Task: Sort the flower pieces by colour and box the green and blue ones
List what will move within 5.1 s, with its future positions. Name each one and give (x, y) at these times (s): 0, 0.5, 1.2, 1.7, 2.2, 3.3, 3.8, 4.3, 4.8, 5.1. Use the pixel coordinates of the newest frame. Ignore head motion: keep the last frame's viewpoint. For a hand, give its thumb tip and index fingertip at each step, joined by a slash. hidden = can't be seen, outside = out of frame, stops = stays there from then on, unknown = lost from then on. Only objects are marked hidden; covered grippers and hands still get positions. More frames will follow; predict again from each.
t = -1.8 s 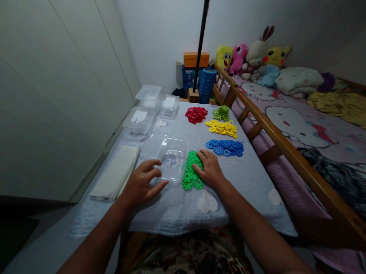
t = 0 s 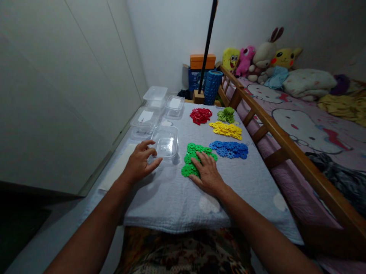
clear plastic box with hinged lid: (165, 144) (161, 147) (164, 148) (167, 150) (165, 151) (167, 150) (168, 150) (168, 151) (170, 150) (170, 149)
green flower piece: hidden hidden hidden hidden hidden (192, 155) (180, 145) (173, 154) stops
left hand: (160, 158)/(155, 159) (149, 154)/(148, 153) (152, 157)/(154, 156) (153, 161)/(159, 155) (160, 163)/(154, 140) (156, 139)/(155, 137) (160, 134)/(158, 131) (159, 140)/(156, 135) stops
right hand: (189, 176)/(190, 160) (189, 176)/(190, 160) (190, 176)/(190, 160) (196, 170)/(195, 159) (191, 163)/(191, 156) (190, 156)/(187, 155) (186, 146)/(184, 147) (179, 152)/(174, 152) (193, 147)/(190, 145) (189, 158)/(189, 153)

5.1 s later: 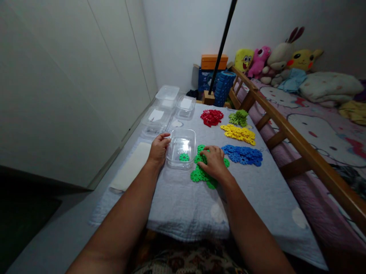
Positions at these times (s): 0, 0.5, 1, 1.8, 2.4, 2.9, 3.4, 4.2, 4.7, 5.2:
green flower piece: hidden (201, 157) (206, 148) (188, 158) (184, 158) (184, 158) (184, 158) hidden hidden hidden
green flower piece: hidden hidden hidden hidden hidden (198, 151) (199, 145) (184, 157) stops
right hand: (200, 161)/(199, 155) (202, 156)/(199, 155) (207, 149)/(207, 150) (193, 157)/(189, 157) (198, 153)/(196, 139) (197, 154)/(193, 149) (203, 147)/(199, 146) (205, 149)/(200, 148) (208, 154)/(206, 150) (209, 150)/(207, 151)

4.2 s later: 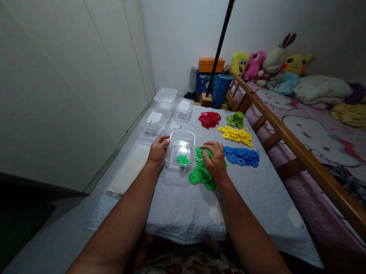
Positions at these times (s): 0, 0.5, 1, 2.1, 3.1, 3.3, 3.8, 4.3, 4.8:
green flower piece: hidden (208, 153) (208, 152) (188, 152) (185, 156) stops
right hand: (203, 150)/(199, 149) (206, 155)/(204, 152) (208, 152)/(205, 152) (192, 151)/(189, 152) (203, 157)/(202, 155) (199, 157)/(202, 152) (200, 154)/(199, 153) (197, 156)/(197, 151) (197, 158)/(194, 155)

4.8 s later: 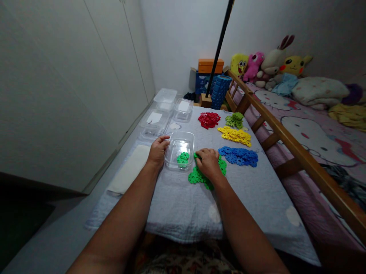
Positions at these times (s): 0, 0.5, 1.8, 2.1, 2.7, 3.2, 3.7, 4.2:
green flower piece: (197, 156) (202, 153) (184, 148) (184, 148) (184, 148) (184, 148) hidden hidden
green flower piece: hidden hidden hidden (198, 155) (199, 152) (192, 143) (187, 149) hidden
right hand: (197, 158)/(194, 155) (204, 151)/(200, 151) (197, 156)/(197, 152) (198, 156)/(198, 154) (197, 155)/(198, 151) (197, 141)/(197, 144) (190, 147)/(188, 147) (195, 157)/(195, 153)

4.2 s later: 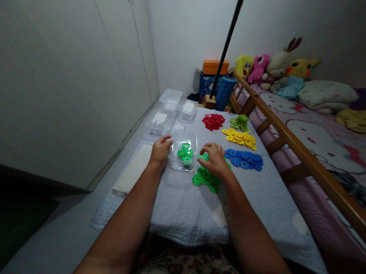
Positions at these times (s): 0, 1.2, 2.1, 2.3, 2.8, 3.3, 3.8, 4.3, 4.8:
green flower piece: hidden hidden hidden hidden (205, 156) (204, 155) (204, 148) (189, 159) hidden
right hand: (199, 158)/(200, 155) (196, 141)/(193, 141) (202, 158)/(203, 155) (202, 160)/(202, 156) (203, 158)/(201, 154) (203, 158)/(201, 153) (206, 147)/(207, 149) (191, 158)/(190, 159) (205, 150)/(202, 148)

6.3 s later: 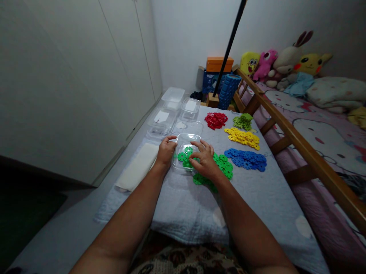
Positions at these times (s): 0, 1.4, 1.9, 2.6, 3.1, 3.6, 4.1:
green flower piece: hidden (210, 156) (193, 159) hidden hidden hidden hidden
right hand: (190, 160)/(188, 162) (212, 154)/(210, 156) (197, 159)/(194, 159) (213, 151)/(208, 150) (206, 164)/(205, 161) (208, 155)/(204, 156) (207, 156)/(204, 155)

